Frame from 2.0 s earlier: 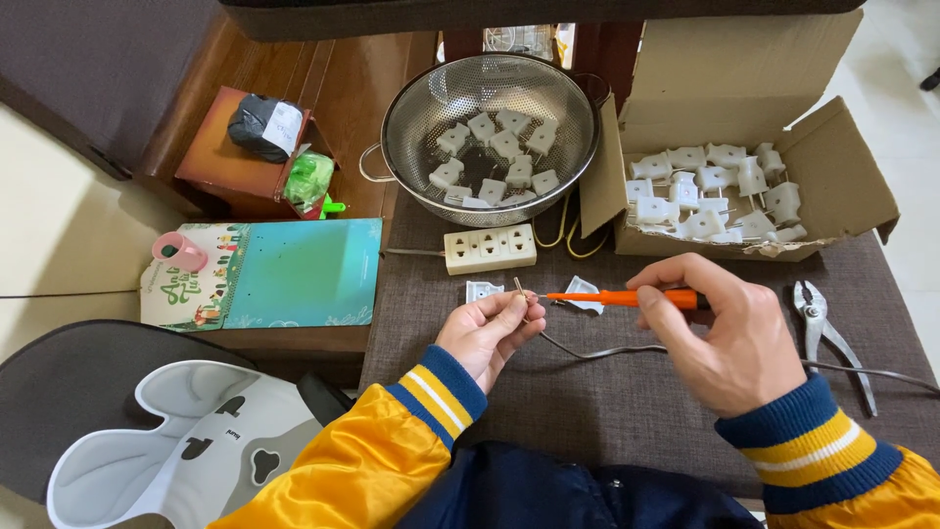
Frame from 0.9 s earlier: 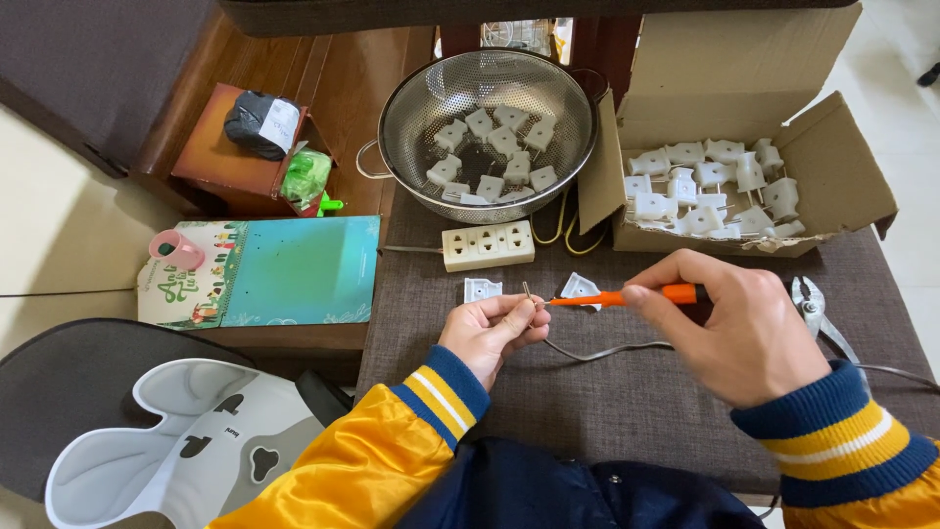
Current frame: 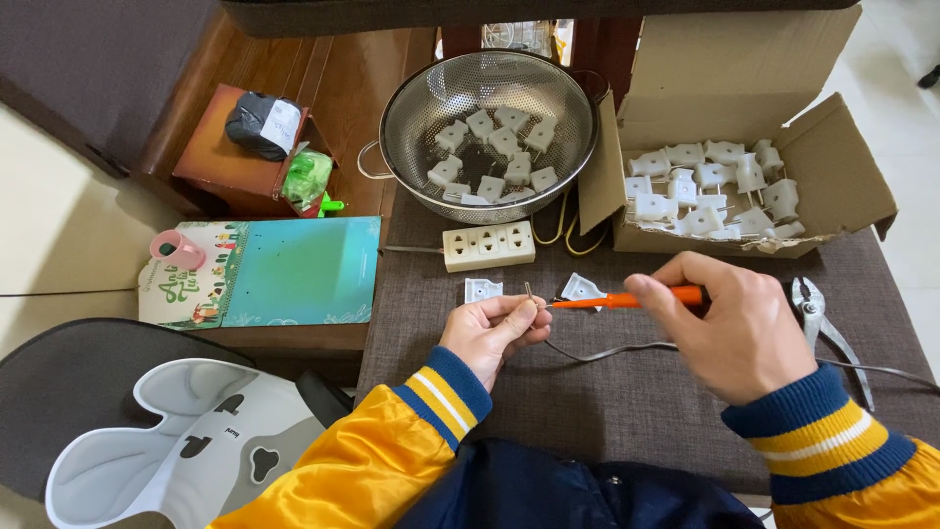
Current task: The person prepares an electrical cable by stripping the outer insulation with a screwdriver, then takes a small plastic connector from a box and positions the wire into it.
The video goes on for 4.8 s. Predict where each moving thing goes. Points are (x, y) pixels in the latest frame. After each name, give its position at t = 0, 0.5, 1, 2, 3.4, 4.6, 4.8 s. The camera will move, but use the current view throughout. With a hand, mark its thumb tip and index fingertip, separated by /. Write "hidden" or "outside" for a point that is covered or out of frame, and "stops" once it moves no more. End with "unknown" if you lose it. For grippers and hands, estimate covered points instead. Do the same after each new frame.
right hand: (636, 282)/(650, 302) (640, 289)/(647, 286) (636, 290)/(654, 310) (637, 288)/(656, 328) (631, 287)/(662, 340) (628, 303)/(632, 334) (629, 299)/(635, 347)

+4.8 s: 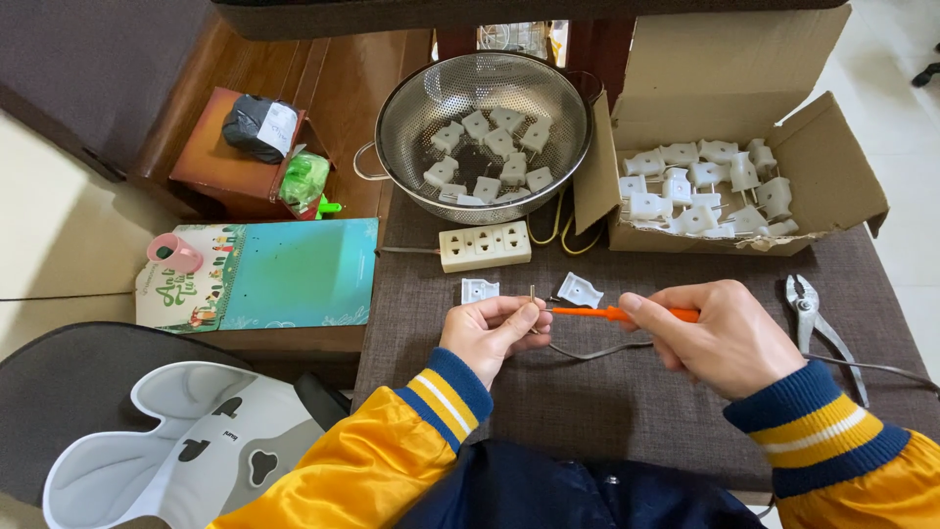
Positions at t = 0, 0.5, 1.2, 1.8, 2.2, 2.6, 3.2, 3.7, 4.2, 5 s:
right hand: (625, 298)/(631, 346) (628, 314)/(628, 318) (626, 303)/(636, 340) (625, 303)/(635, 344) stops

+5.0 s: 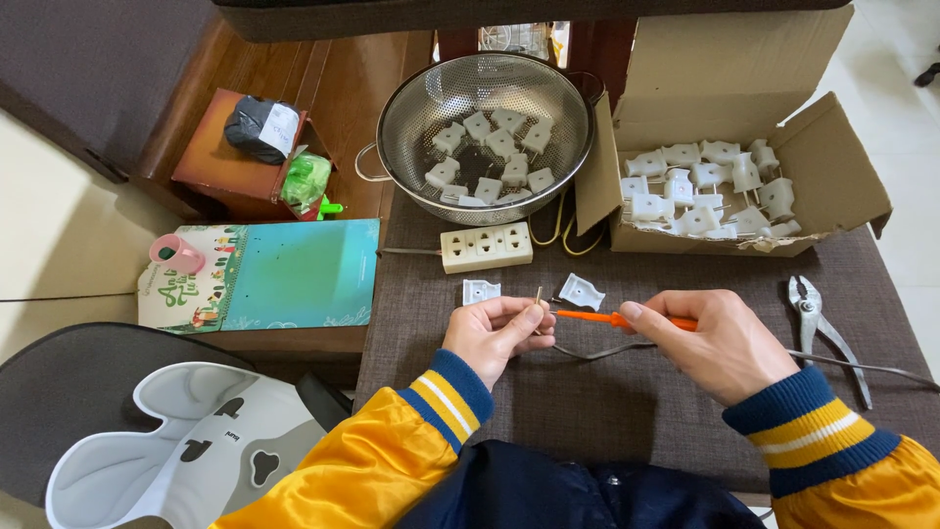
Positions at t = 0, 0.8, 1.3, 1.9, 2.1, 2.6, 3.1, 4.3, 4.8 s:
orange screwdriver: (620, 319) (619, 320) (619, 318) (620, 319) (620, 320) (618, 318) (636, 289) (618, 312) (620, 312)
right hand: (623, 307)/(633, 350) (623, 308)/(637, 349) (624, 307)/(636, 349) (622, 312)/(636, 348) (623, 311)/(637, 350) (622, 309)/(633, 349) (652, 298)/(643, 303) (627, 312)/(627, 318) (630, 307)/(631, 320)

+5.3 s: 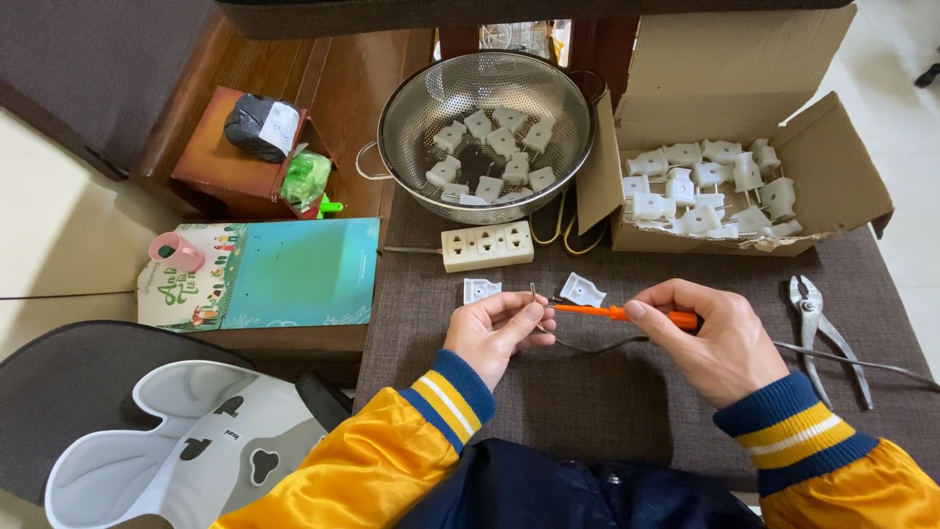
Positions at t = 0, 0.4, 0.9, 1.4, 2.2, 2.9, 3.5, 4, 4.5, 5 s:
orange screwdriver: (621, 313) (621, 313) (622, 314) (621, 314) (621, 312) (620, 313) (626, 308) (649, 284) stops
grey electrical cable: (634, 339) (635, 340) (635, 340) (634, 340) (634, 339) (634, 339) (636, 338) (643, 337) (632, 340) (710, 341)
small metal plug pin: (533, 291) (532, 291) (532, 291) (533, 292) (531, 290) (532, 289) (531, 289) (532, 292) (546, 298) (566, 308)
left hand: (541, 308)/(546, 303) (541, 308)/(546, 303) (542, 308)/(546, 303) (541, 307)/(546, 302) (540, 306)/(546, 300) (540, 305)/(545, 300) (540, 306)/(546, 300) (541, 307)/(545, 302) (553, 317)/(555, 305) (569, 334)/(565, 321)
right hand: (633, 308)/(632, 320) (633, 308)/(632, 322) (633, 309)/(632, 322) (633, 308)/(632, 322) (632, 308)/(632, 322) (632, 308)/(631, 321) (640, 302)/(637, 317) (675, 301)/(669, 275) (637, 306)/(633, 289) (577, 345)/(579, 344)

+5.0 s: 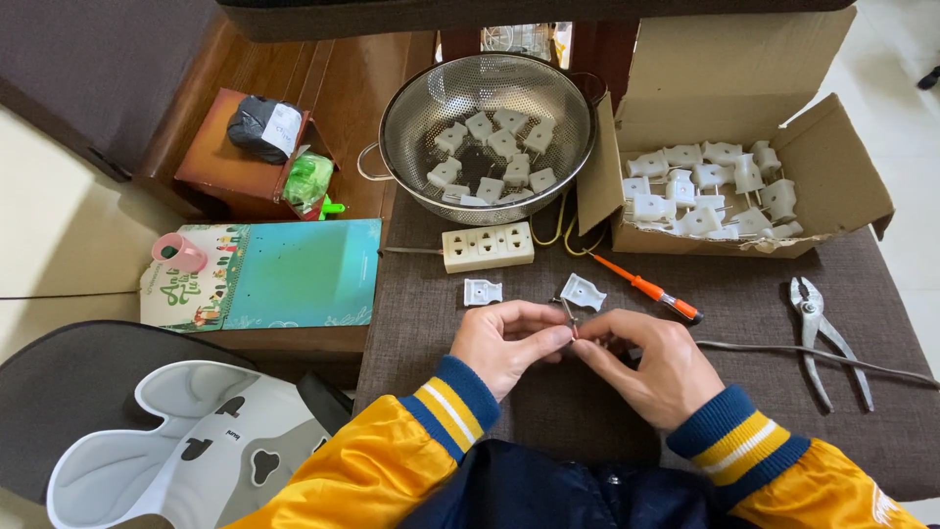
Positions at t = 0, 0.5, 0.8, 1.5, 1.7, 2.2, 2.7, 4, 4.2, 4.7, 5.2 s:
small metal plug pin: (567, 310) (562, 319) (560, 326) (565, 321) (569, 319) (571, 314) (607, 286) (598, 294) (591, 299) (578, 305) (575, 302)
left hand: (569, 336)/(566, 323) (555, 345)/(554, 349) (555, 350)/(555, 353) (552, 350)/(552, 353) (553, 345)/(551, 353) (553, 342)/(552, 350) (515, 313)/(519, 307) (565, 336)/(553, 338) (568, 339)/(557, 339) (569, 350)/(546, 349) (567, 344)/(545, 345)
right hand: (577, 347)/(580, 346) (579, 353)/(579, 356) (576, 356)/(577, 359) (579, 355)/(582, 362) (580, 354)/(583, 361) (582, 348)/(584, 355) (603, 326)/(602, 324) (575, 343)/(574, 337) (572, 348)/(566, 340) (558, 354)/(561, 356) (554, 347)/(561, 351)

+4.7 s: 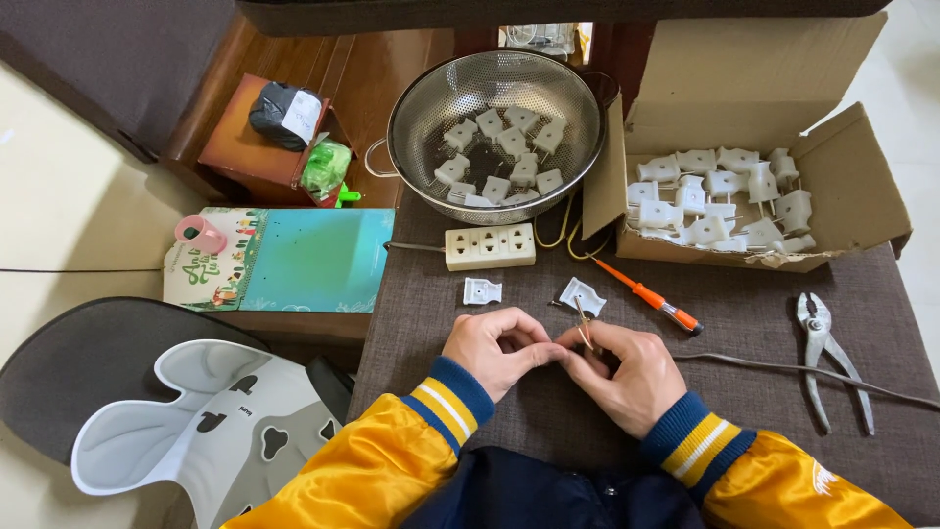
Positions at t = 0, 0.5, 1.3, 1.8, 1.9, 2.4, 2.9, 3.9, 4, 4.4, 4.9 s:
left hand: (568, 352)/(545, 350) (566, 346)/(544, 346) (562, 344)/(547, 338) (552, 336)/(552, 333) (552, 336)/(552, 334) (552, 336)/(553, 331) stops
right hand: (558, 355)/(561, 357) (554, 348)/(561, 352) (560, 345)/(565, 349) (564, 343)/(565, 346) (564, 343)/(564, 344) (564, 343)/(568, 347) (566, 343)/(569, 348) (568, 341)/(567, 338) stops

